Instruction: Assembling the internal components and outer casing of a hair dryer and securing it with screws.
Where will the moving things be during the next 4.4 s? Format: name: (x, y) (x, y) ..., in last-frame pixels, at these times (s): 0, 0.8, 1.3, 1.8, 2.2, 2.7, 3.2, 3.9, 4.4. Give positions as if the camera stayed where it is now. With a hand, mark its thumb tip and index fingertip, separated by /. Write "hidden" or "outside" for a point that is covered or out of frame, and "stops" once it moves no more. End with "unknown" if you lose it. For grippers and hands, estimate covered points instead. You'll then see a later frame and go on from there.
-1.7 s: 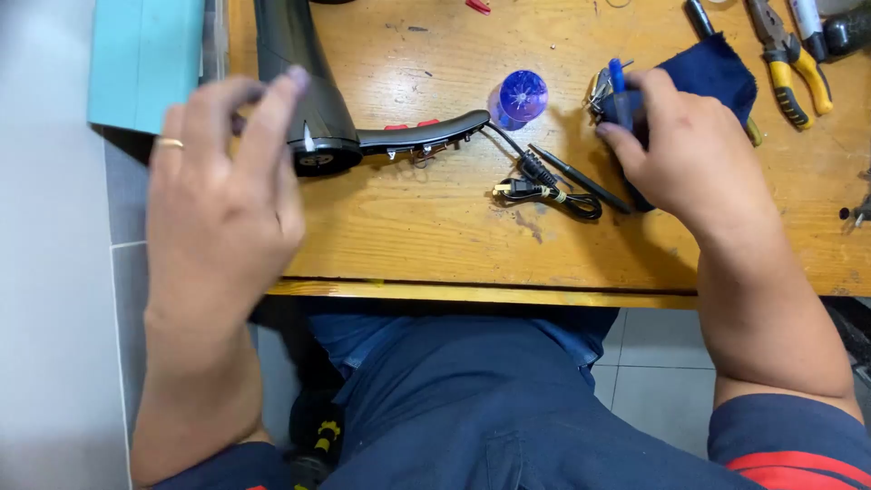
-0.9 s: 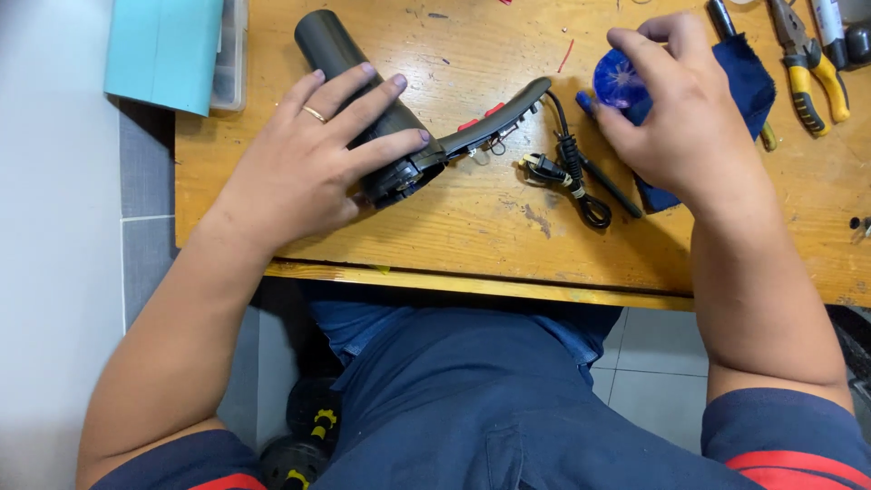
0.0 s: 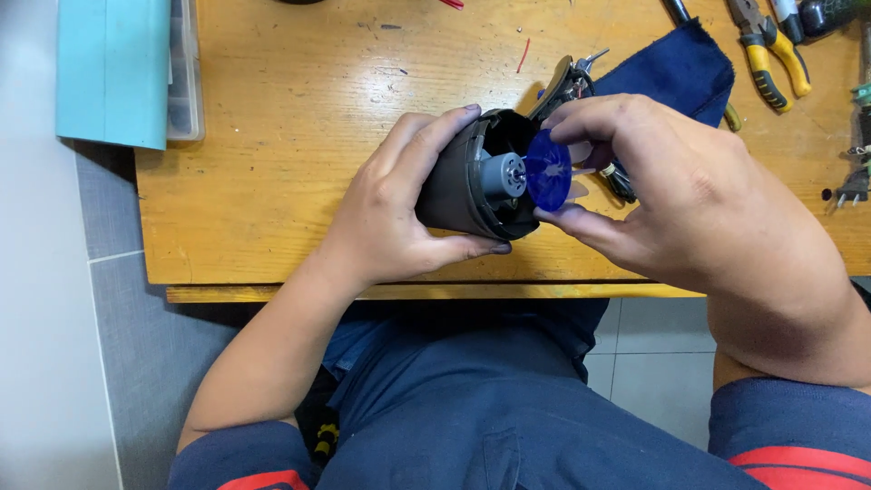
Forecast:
black hair dryer body with cord: (470, 177) (479, 174) (477, 173) (469, 187) (460, 191) (450, 191) (440, 192) (406, 197) (371, 190)
blue fan impeller: (551, 170) (535, 163) (537, 166) (520, 188) (505, 196) (486, 194) (472, 189) (425, 195) (371, 186)
left hand: (503, 251)/(470, 113) (514, 246)/(475, 108) (515, 247)/(475, 106) (508, 258)/(462, 123) (501, 261)/(453, 129) (495, 264)/(438, 128) (483, 262)/(424, 127) (451, 267)/(376, 139) (380, 249)/(333, 141)
right hand: (552, 203)/(562, 129) (537, 198)/(542, 123) (535, 198)/(545, 128) (515, 216)/(522, 152) (503, 215)/(506, 160) (490, 220)/(490, 158) (483, 235)/(497, 186) (446, 239)/(449, 195) (653, 113)/(686, 52)

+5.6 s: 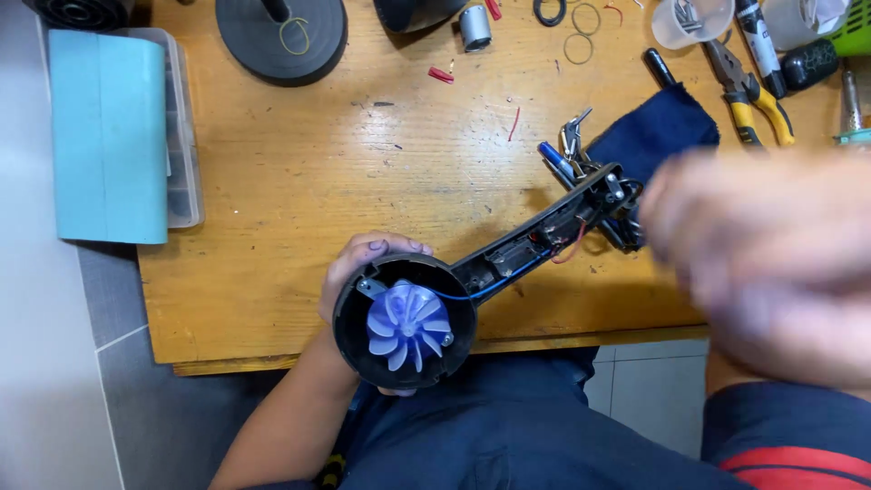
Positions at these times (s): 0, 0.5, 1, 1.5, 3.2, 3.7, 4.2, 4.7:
black hair dryer body with cord: (404, 321) (409, 321) (410, 308) hidden (488, 239) hidden hidden hidden
black rear casing with grille: (415, 14) (419, 83) (424, 182) (431, 336) hidden (395, 313) (415, 316) (406, 304)
left hand: (376, 329)/(379, 253) (386, 323)/(377, 255) (407, 329)/(369, 249) (446, 324)/(379, 226) (431, 307)/(369, 197) (394, 301)/(347, 207) (388, 310)/(346, 214) (427, 379)/(373, 227)

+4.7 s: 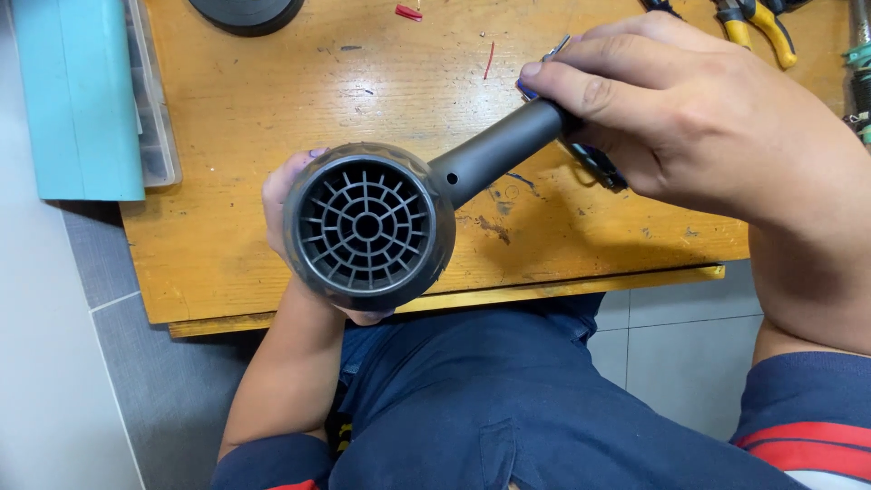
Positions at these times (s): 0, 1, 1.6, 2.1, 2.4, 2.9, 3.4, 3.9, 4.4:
black hair dryer body with cord: hidden hidden hidden hidden (352, 217) (369, 215) (342, 229) (374, 218) (395, 233)
black rear casing with grille: (373, 225) (377, 223) (409, 228) (402, 214) (442, 200) (418, 183) (395, 150) (331, 101) (362, 112)
left hand: (407, 311)/(338, 152) (387, 321)/(313, 164) (402, 325)/(340, 161) (405, 310)/(339, 146) (437, 294)/(352, 141) (461, 263)/(372, 118) (411, 265)/(336, 117) (326, 177)/(347, 104) (367, 188)/(384, 128)
right hand: (573, 120)/(530, 76) (548, 81)/(536, 64) (479, 136)/(511, 151) (483, 141)/(506, 149) (512, 282)/(427, 85) (377, 239)/(360, 156) (456, 259)/(394, 41) (557, 96)/(574, 84) (485, 205)/(531, 112)

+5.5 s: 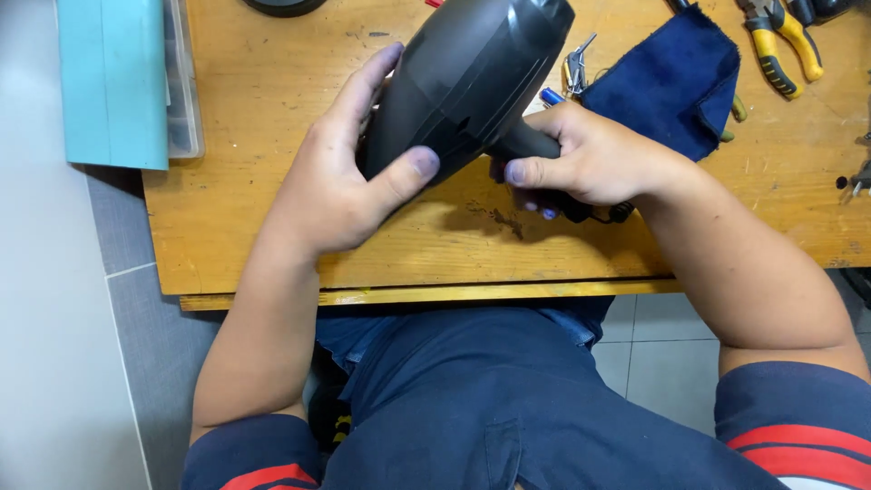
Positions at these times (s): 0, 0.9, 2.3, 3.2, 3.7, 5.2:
black hair dryer body with cord: (406, 136) (312, 102) (287, 45) (305, 43) (294, 30) (294, 29)
black rear casing with grille: (490, 65) (411, 15) (403, 5) (439, 12) outside outside
dark blue cloth: (664, 88) (664, 88) (694, 58) (700, 71) stops
thin black screwdriver: hidden hidden (573, 145) (554, 139) (540, 142) hidden
left hand: (424, 148)/(391, 47) (478, 93)/(486, 104) (445, 89)/(437, 97) (458, 91)/(453, 109) (445, 82)/(440, 94) (431, 77)/(424, 84)
right hand: (507, 175)/(516, 180) (487, 179)/(493, 126) (598, 114)/(603, 98) (549, 144)/(569, 146) (532, 155)/(539, 143) (598, 49)/(601, 44)

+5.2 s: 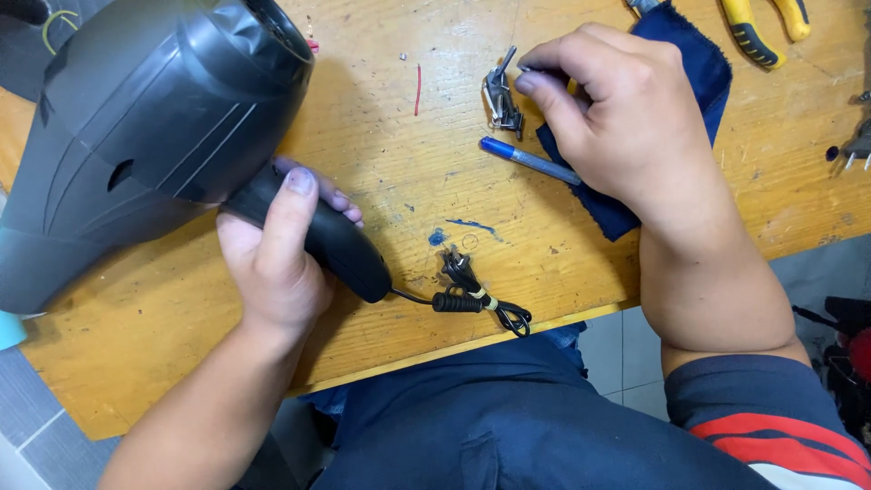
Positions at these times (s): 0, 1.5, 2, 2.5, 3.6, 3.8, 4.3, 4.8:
black hair dryer body with cord: (82, 191) (120, 160) (116, 160) stops
black rear casing with grille: (204, 95) (262, 108) stops
thin black screwdriver: hidden (557, 97) (569, 88) (582, 79) hidden hidden hidden (557, 146)
clump of metal screws and bits: (501, 98) (497, 73) (509, 86) (511, 93) (508, 105) (510, 100) (513, 87) (518, 104)
left hand: (307, 178)/(306, 176) (339, 205)/(336, 195) stops
right hand: (523, 78)/(526, 71) (510, 90)/(515, 47) (530, 70)/(499, 54) (546, 77)/(521, 51) (496, 100)/(489, 75) (506, 88)/(496, 67) (527, 52)/(525, 59) (490, 127)/(505, 119)

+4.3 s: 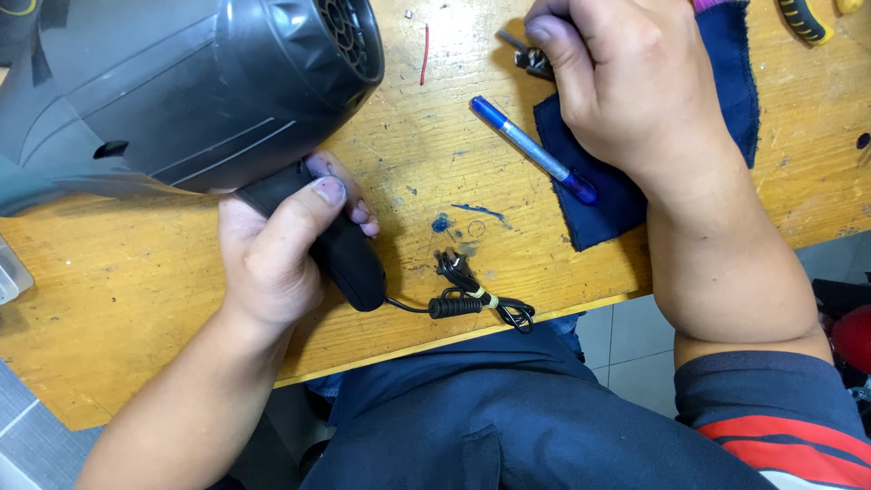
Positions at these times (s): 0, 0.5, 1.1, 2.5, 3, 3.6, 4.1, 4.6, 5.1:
black hair dryer body with cord: (57, 139) (57, 139) (68, 143) (253, 165) (242, 165) (95, 194) (90, 210) (82, 216) (75, 219)
black rear casing with grille: (238, 75) (238, 76) (250, 81) (442, 109) (433, 108) (210, 141) (201, 152) (198, 153) (235, 158)
thin black screwdriver: hidden (585, 131) (638, 137) hidden hidden hidden hidden hidden hidden
clump of metal screws and bits: (531, 57) (539, 78) stops
small silver screw: hidden hidden (562, 128) (441, 201) (436, 196) (410, 267) (410, 269) (403, 264) (399, 275)
left hand: (334, 189)/(331, 176) (333, 189)/(332, 176) (341, 196)/(338, 182) (440, 242)/(470, 226) (433, 240)/(455, 235) (298, 182)/(305, 154) (293, 184)/(302, 155) (267, 171)/(318, 154) (296, 203)/(317, 168)
right hand: (551, 15)/(547, 24) (508, 105)/(525, 96) (525, 128)/(564, 110) (449, 207)/(451, 187) (456, 200)/(454, 184) (418, 263)/(419, 248) (418, 272)/(407, 245) (412, 264)/(408, 246) (414, 266)/(411, 252)

